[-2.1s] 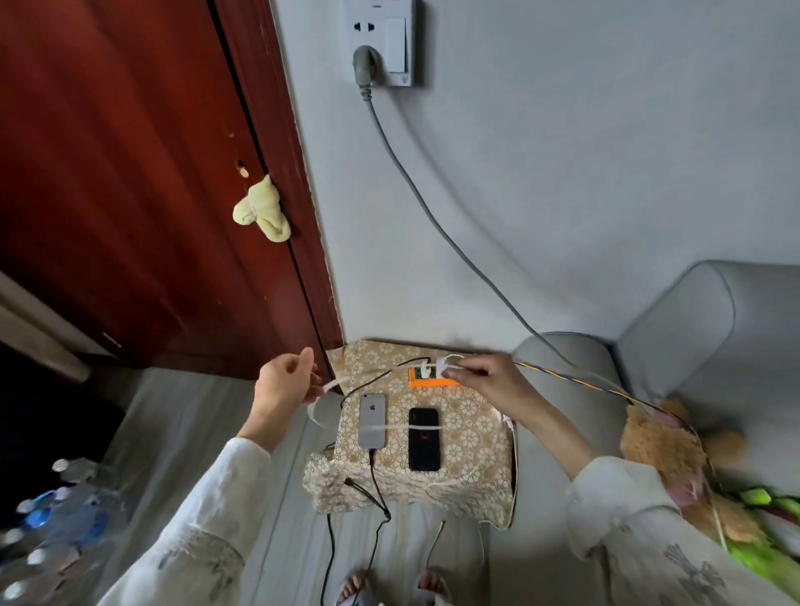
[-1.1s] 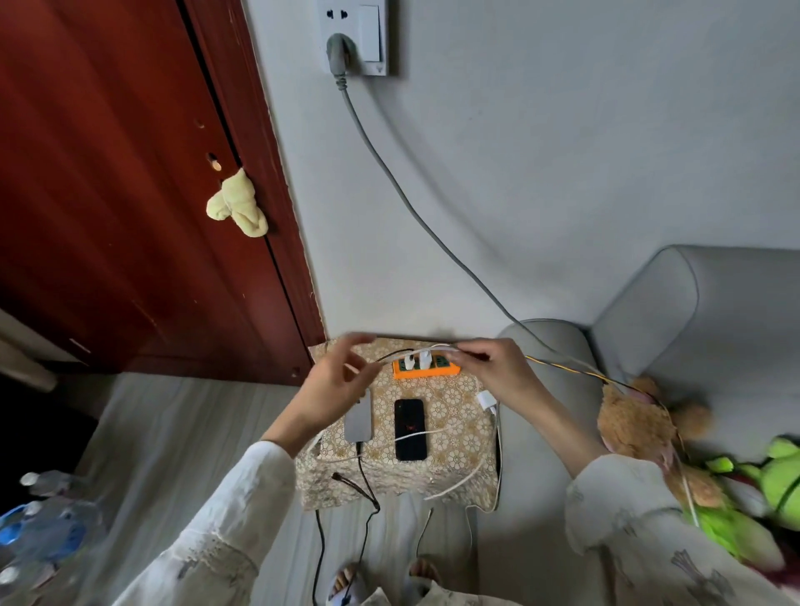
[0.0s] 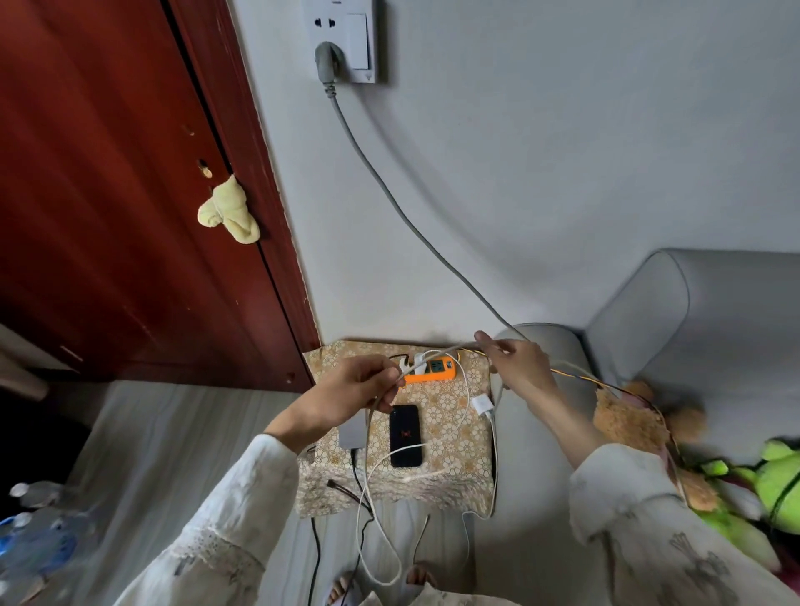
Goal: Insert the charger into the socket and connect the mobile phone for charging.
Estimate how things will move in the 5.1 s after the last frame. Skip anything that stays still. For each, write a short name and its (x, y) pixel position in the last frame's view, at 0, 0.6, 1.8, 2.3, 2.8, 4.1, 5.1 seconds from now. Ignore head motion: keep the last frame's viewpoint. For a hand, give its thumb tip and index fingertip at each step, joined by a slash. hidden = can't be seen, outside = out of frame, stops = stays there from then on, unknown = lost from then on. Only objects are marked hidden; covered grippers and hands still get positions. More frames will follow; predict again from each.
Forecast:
black phone with spider case: (405, 435) (405, 435) (405, 435) (405, 435) (405, 435) (385, 417) (381, 417)
white charging cable: (419, 364) (411, 403) (408, 431) (460, 462) (430, 473) (435, 461) (425, 472)
left hand: (399, 369)/(403, 388) (394, 415)/(394, 425) (419, 397)/(430, 406) (404, 453)/(415, 453) (391, 445)/(385, 431) (380, 427)/(384, 428) (375, 431)/(377, 427)
right hand: (476, 331)/(482, 362) (489, 300)/(485, 301) (420, 316)/(406, 320) (459, 397)/(443, 403) (428, 436)/(420, 438) (408, 433)/(407, 443) (399, 447)/(397, 457)

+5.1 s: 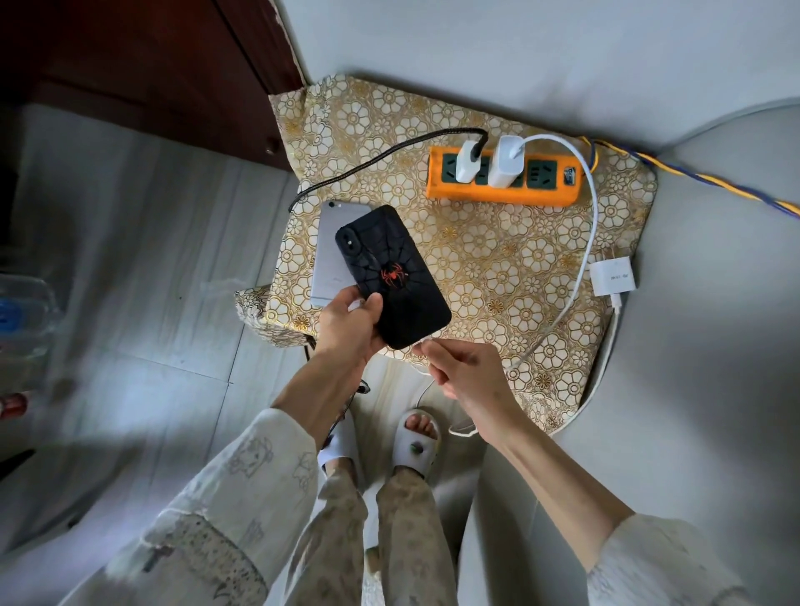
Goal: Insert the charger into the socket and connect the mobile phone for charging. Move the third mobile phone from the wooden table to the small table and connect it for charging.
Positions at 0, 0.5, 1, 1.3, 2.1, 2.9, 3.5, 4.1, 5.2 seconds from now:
black phone with spider case: (394, 276) (392, 284) (414, 278) (412, 275) (395, 277) stops
white charging cable: (465, 432) (430, 383) (430, 383) (430, 383) (430, 383) hidden hidden hidden hidden
left hand: (378, 296)/(383, 288) (365, 297)/(372, 284) (352, 323)/(322, 265) (324, 323)/(314, 265) (168, 476)/(139, 403) unknown
right hand: (421, 342)/(412, 361) (420, 308)/(409, 308) (427, 288)/(430, 278) (427, 282)/(434, 275) (320, 422)/(318, 420) unknown

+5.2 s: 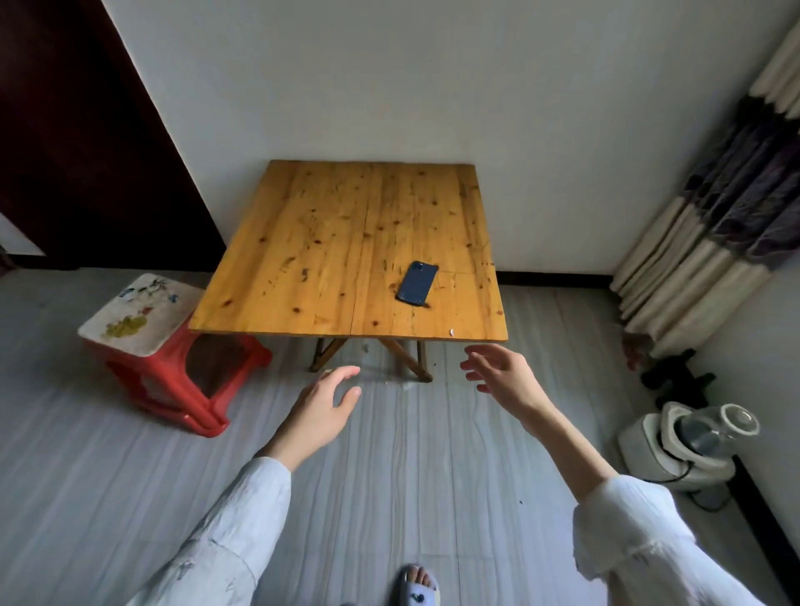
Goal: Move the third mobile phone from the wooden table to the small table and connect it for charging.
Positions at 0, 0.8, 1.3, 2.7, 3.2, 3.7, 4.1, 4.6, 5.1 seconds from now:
blue phone: (416, 282) (416, 282) (419, 285) (509, 373) outside hidden hidden hidden hidden
left hand: (355, 386)/(360, 368) (350, 312)/(342, 285) (351, 312)/(343, 283) (442, 339)/(451, 334) outside unknown
right hand: (471, 353)/(462, 350) (415, 283)/(429, 290) (398, 288)/(435, 290) (521, 380)/(522, 381) outside unknown

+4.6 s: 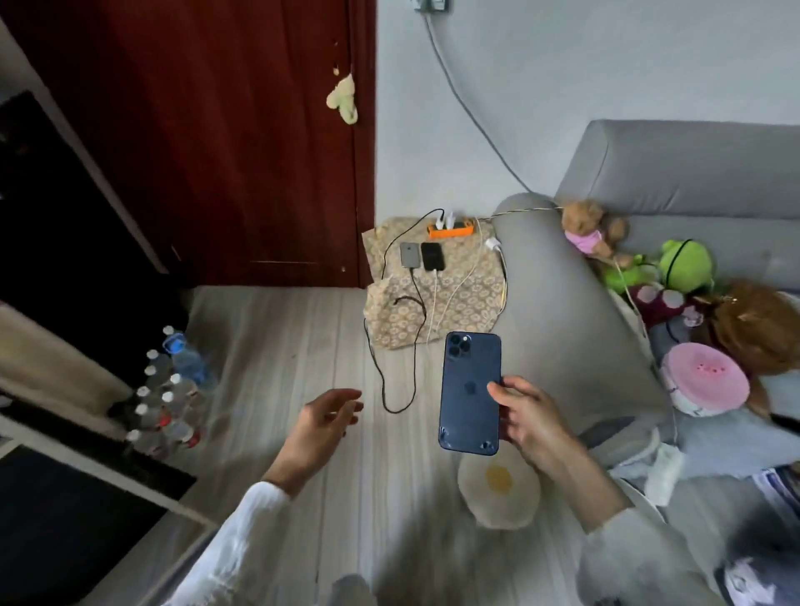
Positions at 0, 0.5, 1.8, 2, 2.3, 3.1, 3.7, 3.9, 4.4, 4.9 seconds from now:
blue phone: (470, 392) (464, 265) (454, 259) stops
white charger adapter: (492, 244) (492, 244) (492, 244) (492, 244) (492, 244) (481, 227) (465, 219) (464, 218) (487, 225) (498, 212)
white charging cable: hidden (505, 277) (505, 277) (505, 277) (505, 277) (499, 257) (493, 242) (493, 241) (506, 252) (507, 239)
left hand: (351, 405)/(362, 397) (385, 265)/(388, 266) (436, 266)/(425, 249) stops
right hand: (482, 387)/(486, 385) (473, 257)/(469, 259) (461, 252)/(459, 255) (462, 250)/(462, 254) (479, 230)/(475, 236) (479, 233)/(483, 225) (469, 221)/(465, 214) (469, 220)/(465, 214) (486, 226)/(487, 222) (496, 213)/(504, 213)

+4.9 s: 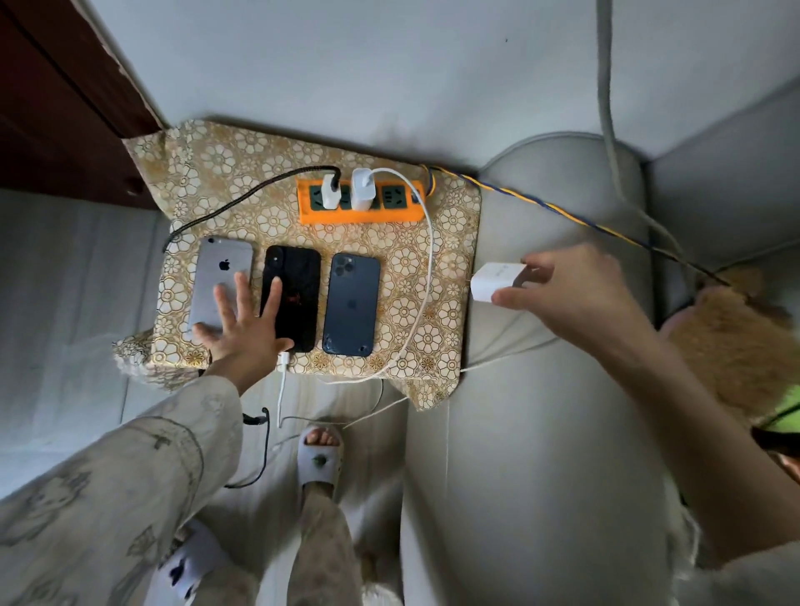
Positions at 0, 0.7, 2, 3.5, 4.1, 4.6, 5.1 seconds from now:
white charging cable: (395, 360) (395, 360) (395, 360) (395, 360) (390, 375) (323, 382) (328, 360)
white charger adapter: (496, 282) (471, 225) (403, 187) (394, 189) stops
white charging cable: (494, 359) (500, 360) (417, 313) (414, 309) (412, 348) (385, 423) (470, 602)
left hand: (291, 335)/(275, 276) (477, 399)/(489, 376) (307, 335)/(275, 263) (306, 334)/(277, 263) (380, 410)/(381, 368) (344, 421)/(360, 440) (301, 466)/(333, 391)
right hand: (489, 290)/(514, 279) (466, 243)/(488, 210) (412, 203)/(405, 164) (404, 234)/(406, 232) (402, 327)/(397, 339) (396, 463)/(376, 446) (496, 554)/(457, 560)

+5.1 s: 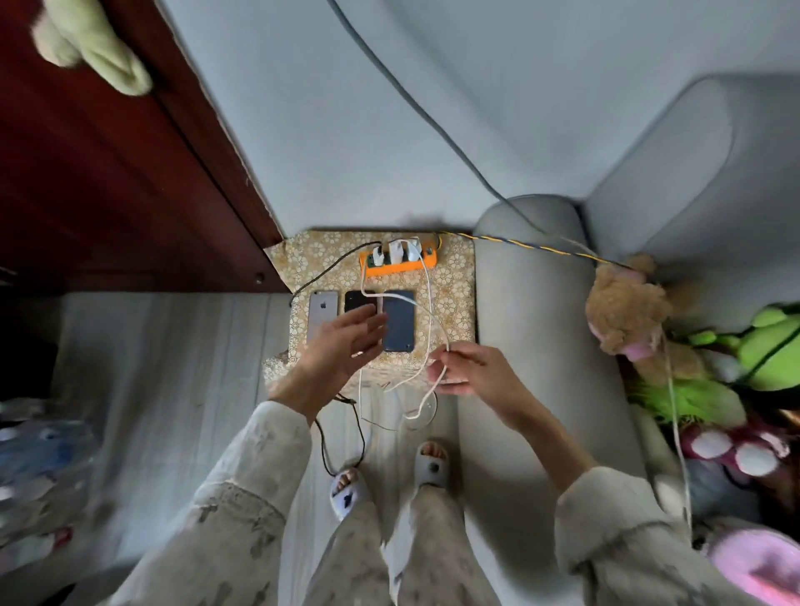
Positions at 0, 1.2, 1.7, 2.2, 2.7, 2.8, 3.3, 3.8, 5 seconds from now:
blue phone: (399, 321) (399, 321) (399, 321) (399, 321) (399, 321) (399, 321) (399, 310) (384, 321) (395, 346)
white charging cable: (379, 306) (396, 340) (425, 332) (435, 315) (418, 317) (417, 323) (422, 316) stops
white charging cable: (438, 379) (491, 346) (515, 390) (479, 368) (457, 342) (452, 343) (450, 334) stops
left hand: (372, 327)/(380, 308) (408, 376)/(422, 378) (408, 381)/(405, 378) (437, 332)/(436, 318) (412, 336)/(413, 331) (409, 343)/(411, 334) (419, 329)/(390, 301) (384, 321)/(377, 318) (391, 347)/(394, 339)
right hand: (442, 356)/(428, 359) (532, 272)/(514, 275) (510, 309)/(499, 314) (468, 311)/(472, 317) (444, 290)/(436, 296) (444, 297)/(436, 300) (458, 306)/(445, 307) (460, 323)/(450, 324) (432, 360)/(427, 363)

